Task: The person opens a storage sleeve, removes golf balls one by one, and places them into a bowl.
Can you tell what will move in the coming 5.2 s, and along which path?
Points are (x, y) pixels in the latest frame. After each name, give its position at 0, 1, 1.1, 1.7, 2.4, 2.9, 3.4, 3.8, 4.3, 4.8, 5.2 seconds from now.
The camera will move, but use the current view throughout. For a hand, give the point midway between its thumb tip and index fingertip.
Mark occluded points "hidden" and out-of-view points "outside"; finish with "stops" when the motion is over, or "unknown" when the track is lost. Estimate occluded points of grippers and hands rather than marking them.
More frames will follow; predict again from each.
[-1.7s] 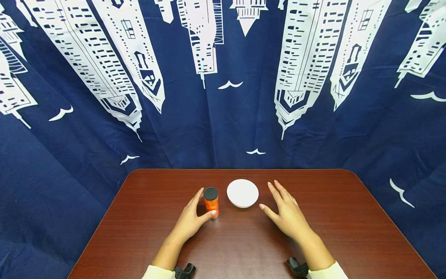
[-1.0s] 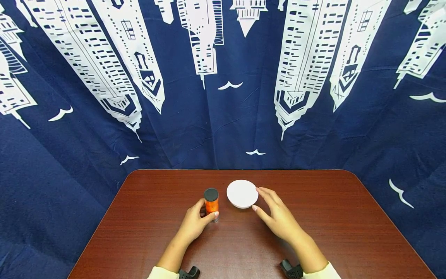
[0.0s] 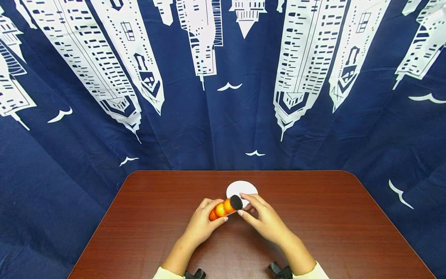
clear plastic storage sleeve: (224, 209) (226, 212) (225, 212) (224, 211) (217, 205) (215, 202) (214, 202) (214, 200) (214, 200) (217, 202) (219, 203)
black round cap: (236, 202) (240, 209) (241, 208) (242, 205) (259, 199) (266, 201) (267, 211) (269, 212) stops
orange golf ball: (229, 206) (232, 211) (232, 211) (231, 207) (223, 200) (220, 198) (219, 196) (218, 195) (218, 196) (224, 199) (228, 200)
orange golf ball: (221, 210) (223, 213) (223, 213) (222, 212) (216, 207) (214, 205) (212, 204) (211, 203) (211, 202) (215, 204) (217, 204)
orange golf ball: (214, 215) (215, 216) (215, 216) (214, 215) (209, 212) (208, 211) (206, 210) (205, 209) (205, 209) (206, 209) (208, 209)
left hand: (231, 210) (234, 213) (233, 213) (232, 211) (226, 205) (224, 203) (223, 202) (222, 202) (222, 201) (225, 203) (228, 204)
right hand: (244, 204) (242, 209) (242, 209) (243, 205) (261, 198) (267, 201) (269, 211) (270, 212) (271, 201) (263, 195) (256, 197)

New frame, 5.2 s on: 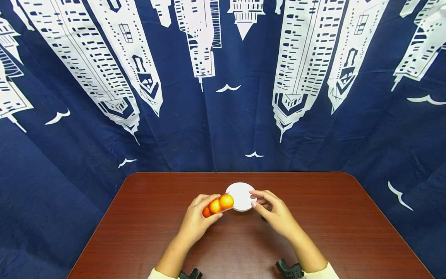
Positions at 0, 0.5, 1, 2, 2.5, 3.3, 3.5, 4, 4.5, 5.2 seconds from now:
orange golf ball: (226, 201) (230, 206) (231, 209) (238, 210) (239, 208) (243, 195) (241, 197) (237, 198) (237, 201) (238, 202)
right hand: (255, 199) (245, 206) (243, 209) (243, 211) (244, 208) (248, 196) (246, 197) (241, 197) (240, 201) (240, 197)

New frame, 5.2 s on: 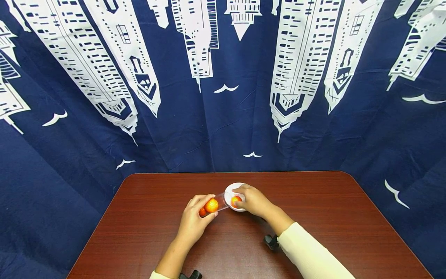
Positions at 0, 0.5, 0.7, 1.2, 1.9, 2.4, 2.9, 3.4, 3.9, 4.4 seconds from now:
orange golf ball: (211, 205) (211, 204) (212, 204) (213, 205) (216, 205) (219, 206) (237, 208) (237, 208) (239, 206) (241, 198)
orange golf ball: (203, 212) (203, 211) (203, 210) (205, 207) (207, 202) (207, 203) (223, 206) (222, 206) (220, 204) (217, 203)
right hand: (239, 197) (243, 189) (246, 190) (248, 196) (243, 205) (240, 208) (241, 208) (242, 209) (244, 206) (245, 198)

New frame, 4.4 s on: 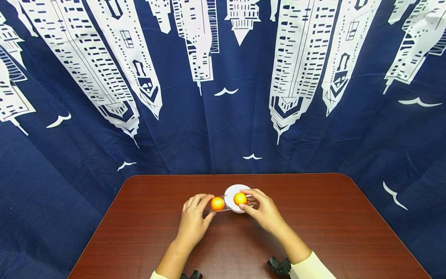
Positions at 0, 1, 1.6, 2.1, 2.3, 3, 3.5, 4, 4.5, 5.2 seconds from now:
orange golf ball: (217, 204) (216, 203) (216, 203) (212, 205) (203, 209) (202, 208) (204, 204) (206, 201) (208, 200) (235, 207)
right hand: (244, 199) (238, 196) (236, 199) (236, 199) (236, 199) (243, 193) (247, 195) (244, 202) (241, 207) (241, 208)

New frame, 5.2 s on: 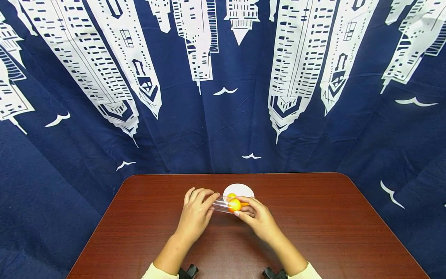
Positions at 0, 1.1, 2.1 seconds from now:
clear plastic storage sleeve: (219, 203) (210, 201) (210, 208)

